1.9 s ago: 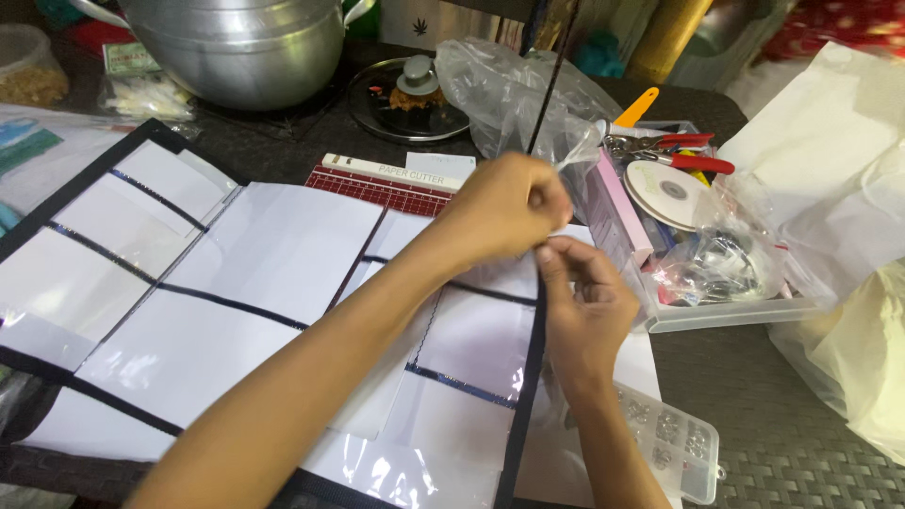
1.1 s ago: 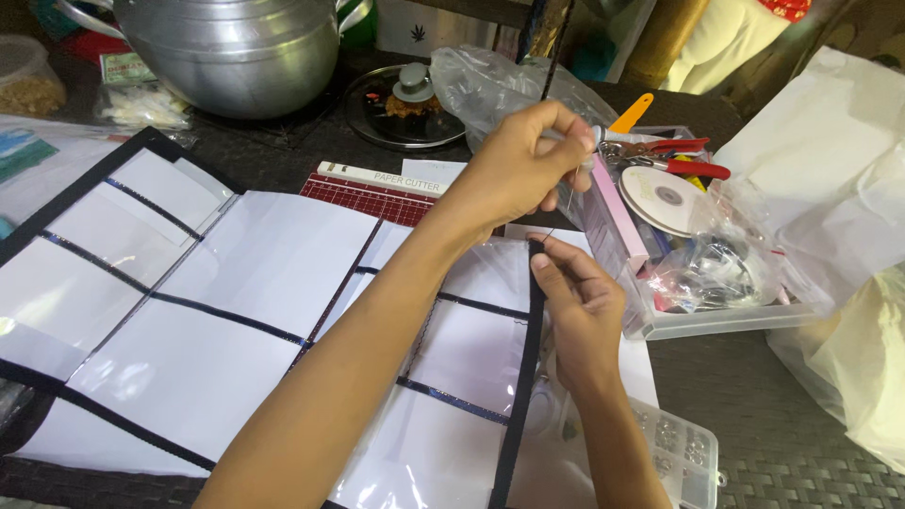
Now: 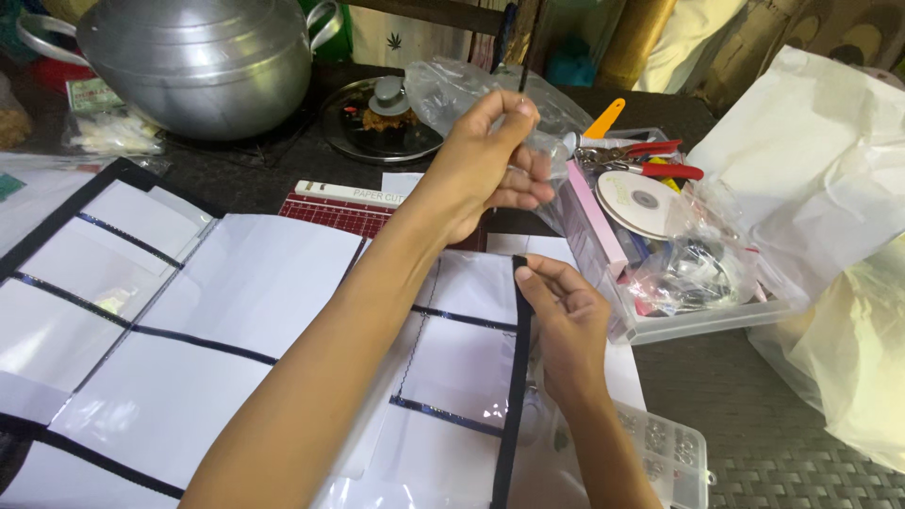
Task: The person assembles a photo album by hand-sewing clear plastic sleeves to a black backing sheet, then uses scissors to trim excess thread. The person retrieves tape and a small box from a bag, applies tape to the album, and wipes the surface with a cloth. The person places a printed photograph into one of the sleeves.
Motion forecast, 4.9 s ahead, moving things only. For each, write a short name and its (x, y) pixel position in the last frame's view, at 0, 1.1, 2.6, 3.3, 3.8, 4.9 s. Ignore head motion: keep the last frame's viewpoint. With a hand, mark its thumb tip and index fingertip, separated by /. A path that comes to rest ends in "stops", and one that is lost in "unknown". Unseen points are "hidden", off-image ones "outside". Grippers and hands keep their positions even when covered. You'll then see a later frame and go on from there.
sewing needle with thread: hidden (496, 260) (460, 231) (492, 246) (493, 238) (469, 220)
left hand: (526, 108)/(532, 124) (495, 275)/(489, 275) (455, 214)/(460, 210) (463, 232)/(464, 233) (484, 250)/(481, 247) (479, 230)/(492, 224)
right hand: (523, 276)/(521, 264) (520, 273)/(523, 262) (506, 288)/(509, 270) (515, 285)/(518, 265) (517, 281)/(530, 243) (490, 282)/(494, 266)

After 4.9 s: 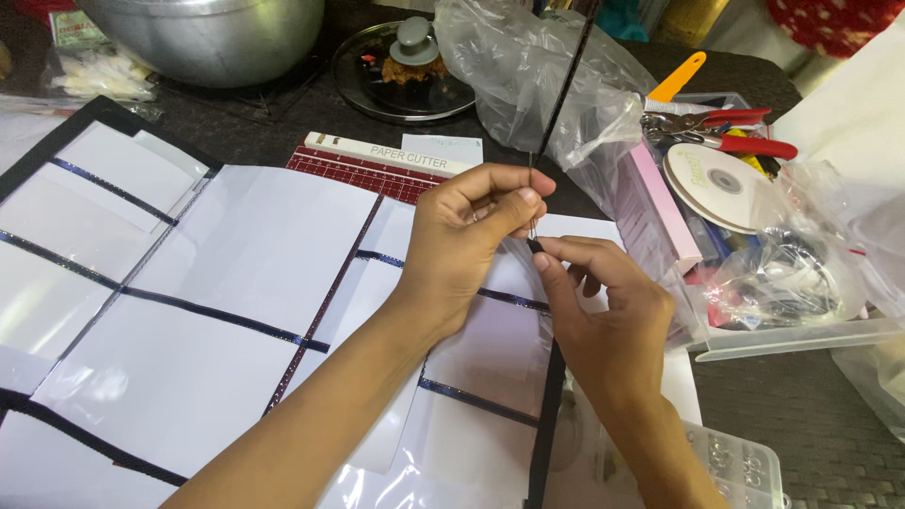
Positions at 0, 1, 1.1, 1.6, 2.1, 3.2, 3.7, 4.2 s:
black album with clear sleeves: (240, 325) (308, 366) (313, 378) (321, 388) (302, 370) (291, 366) (312, 362) (327, 360)
sewing needle with thread: (532, 181) (526, 325) stops
clear-handled scissors: hidden hidden hidden (605, 453) (544, 446) (517, 321) (502, 317) (515, 309)
left hand: (532, 195)/(548, 187) (528, 443)/(533, 396) (544, 451)/(541, 400) outside/(585, 450) (471, 416)/(500, 409) (459, 327)/(483, 295) (429, 323)/(457, 290) (449, 318)/(478, 281)
right hand: (541, 258)/(547, 239) (560, 262)/(555, 243) (559, 256)/(553, 247) (561, 246)/(555, 242) (555, 255)/(552, 249) (573, 252)/(563, 247) (564, 265)/(557, 261) (578, 258)/(562, 244)

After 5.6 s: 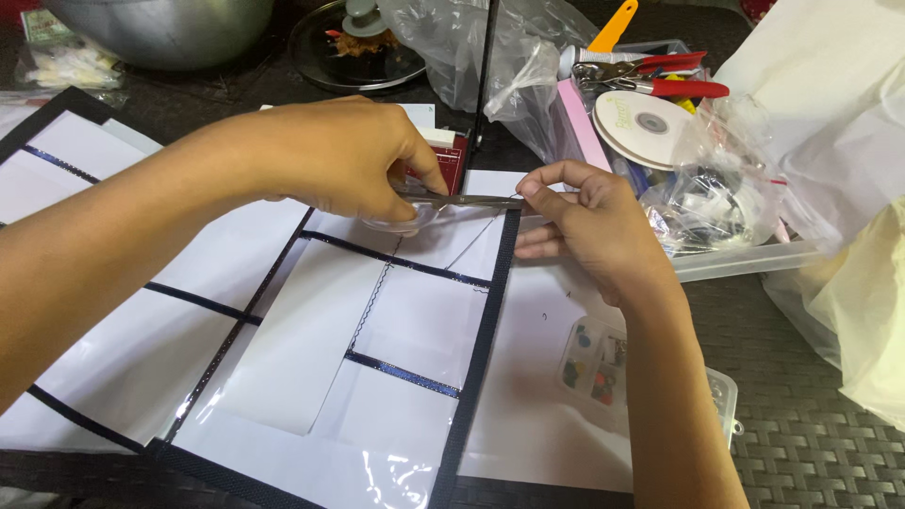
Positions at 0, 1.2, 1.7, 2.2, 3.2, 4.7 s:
black album with clear sleeves: (212, 304) (170, 241) stops
clear-handled scissors: (436, 201) (506, 378) stops
small clear compartment case: (629, 379) (654, 324) (678, 308) (701, 375) (727, 361) outside
cream plastic shopping bag: (848, 311) (848, 311) (848, 311) (848, 311) (848, 311) (882, 296)
left hand: (412, 232)/(436, 195) (606, 355)/(592, 253) (687, 405)/(667, 410) (577, 447)/(595, 440) (602, 419)/(579, 360) outside
right hand: (528, 186)/(519, 192) (695, 245)/(661, 262) (746, 313)/(684, 314) (694, 473)/(715, 329) (675, 473)/(634, 380) outside

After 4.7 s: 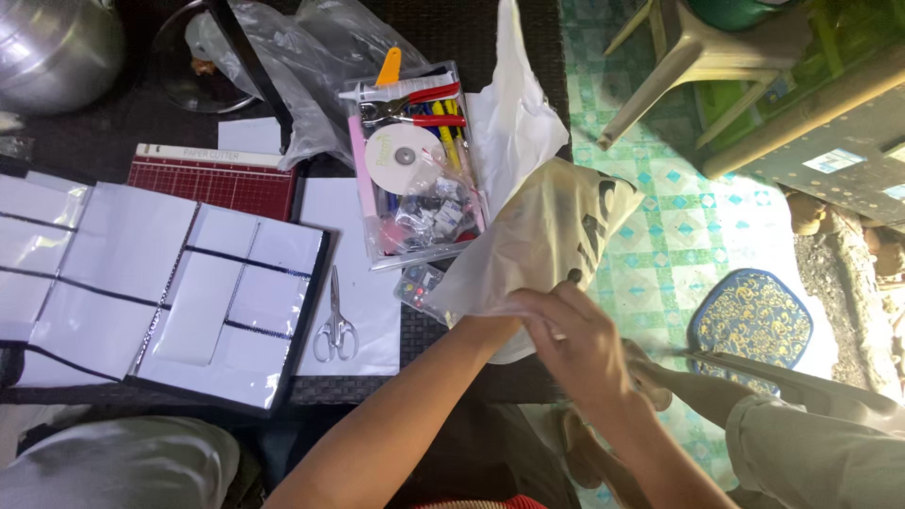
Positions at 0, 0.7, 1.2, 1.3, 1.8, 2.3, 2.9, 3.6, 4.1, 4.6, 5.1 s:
cream plastic shopping bag: (544, 247) (569, 228) (551, 279) (555, 276) (555, 241) (569, 238) (572, 243) (582, 249) (586, 251) (574, 247) (587, 224)
roll of packing tape: hidden (555, 328) (389, 240) (397, 172) (392, 128) (404, 147) stops
black cable with plug: hidden (593, 313) (436, 194) (430, 137) (447, 167) (461, 181) (461, 181) (461, 181) (461, 181) (454, 184) (431, 211)
small black device: hidden (569, 377) (395, 349) (388, 280) (373, 238) (360, 199) stops
beige cardboard box lid: hidden hidden hidden hidden (556, 240) (571, 253) (585, 265) (253, 172) (239, 273) (238, 290) (238, 290)
beige cardboard box base: hidden hidden hidden hidden hidden hidden hidden (252, 178) (242, 277) (241, 295) (241, 295)
left hand: (548, 275)/(555, 234) (551, 346)/(540, 276) (367, 252)/(387, 189) (375, 198)/(366, 132) (407, 203)/(406, 112) (547, 259)/(567, 238) (565, 255)/(578, 218) (154, 276)/(168, 218) (286, 333)/(251, 282) (406, 206)/(441, 132) (397, 196)/(420, 177)
right hand: (526, 313)/(515, 295) (621, 259)/(614, 254) (604, 274)/(588, 276) (603, 264)/(583, 262) (600, 198)/(584, 193) (608, 200)/(590, 189) (647, 239)/(608, 217) (646, 203)/(610, 172) (642, 219)/(600, 178) (622, 209)/(587, 178) (637, 201)/(587, 135)

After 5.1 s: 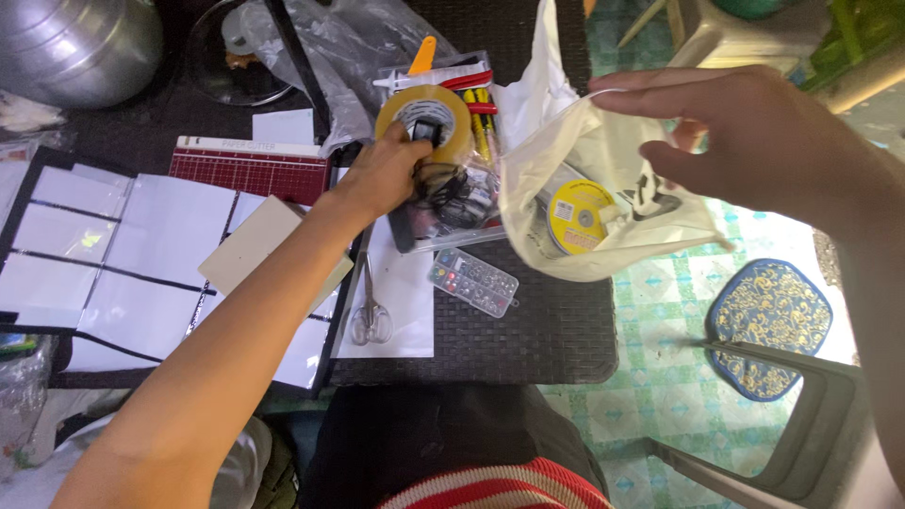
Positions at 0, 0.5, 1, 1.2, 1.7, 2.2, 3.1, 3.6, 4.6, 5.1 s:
cream plastic shopping bag: (601, 191) (602, 200) (604, 209) (601, 211) (611, 203) (617, 202) (606, 199) (577, 184) (573, 217) (576, 220)
black cable with plug: (450, 184) (433, 161) (415, 264) (417, 262) (438, 157) (780, 189) (605, 215) (563, 198) (588, 210) (588, 210)
small black device: (400, 226) (400, 226) (400, 226) (400, 226) (400, 226) (400, 226) (400, 226) (420, 254) (447, 291) (499, 321)
left hand: (415, 176)/(437, 157) (392, 144)/(395, 145) (387, 299)/(419, 220) (393, 289)/(415, 218) (396, 147)/(394, 130) outside (594, 178)/(590, 166) (578, 178)/(593, 165) (453, 312)/(433, 263) (493, 302)/(496, 268)
right hand: (649, 159)/(600, 97) (658, 160)/(601, 105) (656, 173)/(602, 113) (654, 176)/(602, 122) (657, 169)/(606, 107) (649, 181)/(606, 97) (666, 217)/(603, 164) (660, 198)/(637, 156) (618, 219)/(595, 164) (633, 216)/(598, 166)

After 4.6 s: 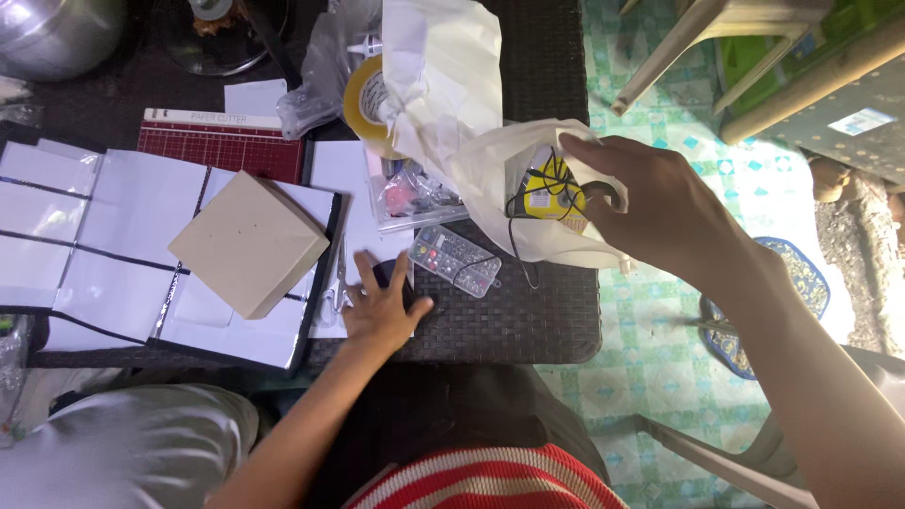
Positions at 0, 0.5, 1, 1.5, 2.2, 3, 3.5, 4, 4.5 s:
small clear compartment case: (455, 260) (455, 260) (455, 260) (455, 260) (455, 260) (455, 260) (433, 257) (418, 257) (418, 257)
cream plastic shopping bag: (544, 195) (546, 199) (546, 188) (572, 165) outside (494, 24) stops
small black device: (393, 280) (444, 313) (506, 209) hidden hidden hidden hidden hidden hidden
beige cardboard box lid: (249, 243) (249, 243) (249, 243) (249, 243) (249, 243) (215, 281) (231, 268) (293, 262) (417, 274)
beige cardboard box base: (252, 247) (252, 247) (252, 247) (252, 247) (252, 247) (218, 284) (237, 271) (298, 266) (420, 278)
clear tray of craft supplies: (413, 148) (413, 148) (413, 148) (413, 148) (413, 127) (414, 78) stops
left hand: (428, 295)/(407, 244) (466, 285)/(472, 249) (503, 178)/(540, 169) (599, 181)/(596, 177) (416, 222)/(398, 224) (272, 237)/(279, 216) (244, 296)/(167, 273) (279, 286)/(232, 240) (383, 279)/(360, 244)
right hand: (591, 198)/(567, 137) (606, 194)/(568, 139) (613, 205)/(571, 141) (638, 166)/(619, 122) outside (458, 238)/(458, 187) (439, 275)/(441, 232) (341, 284)/(349, 278) (465, 289)/(475, 293)

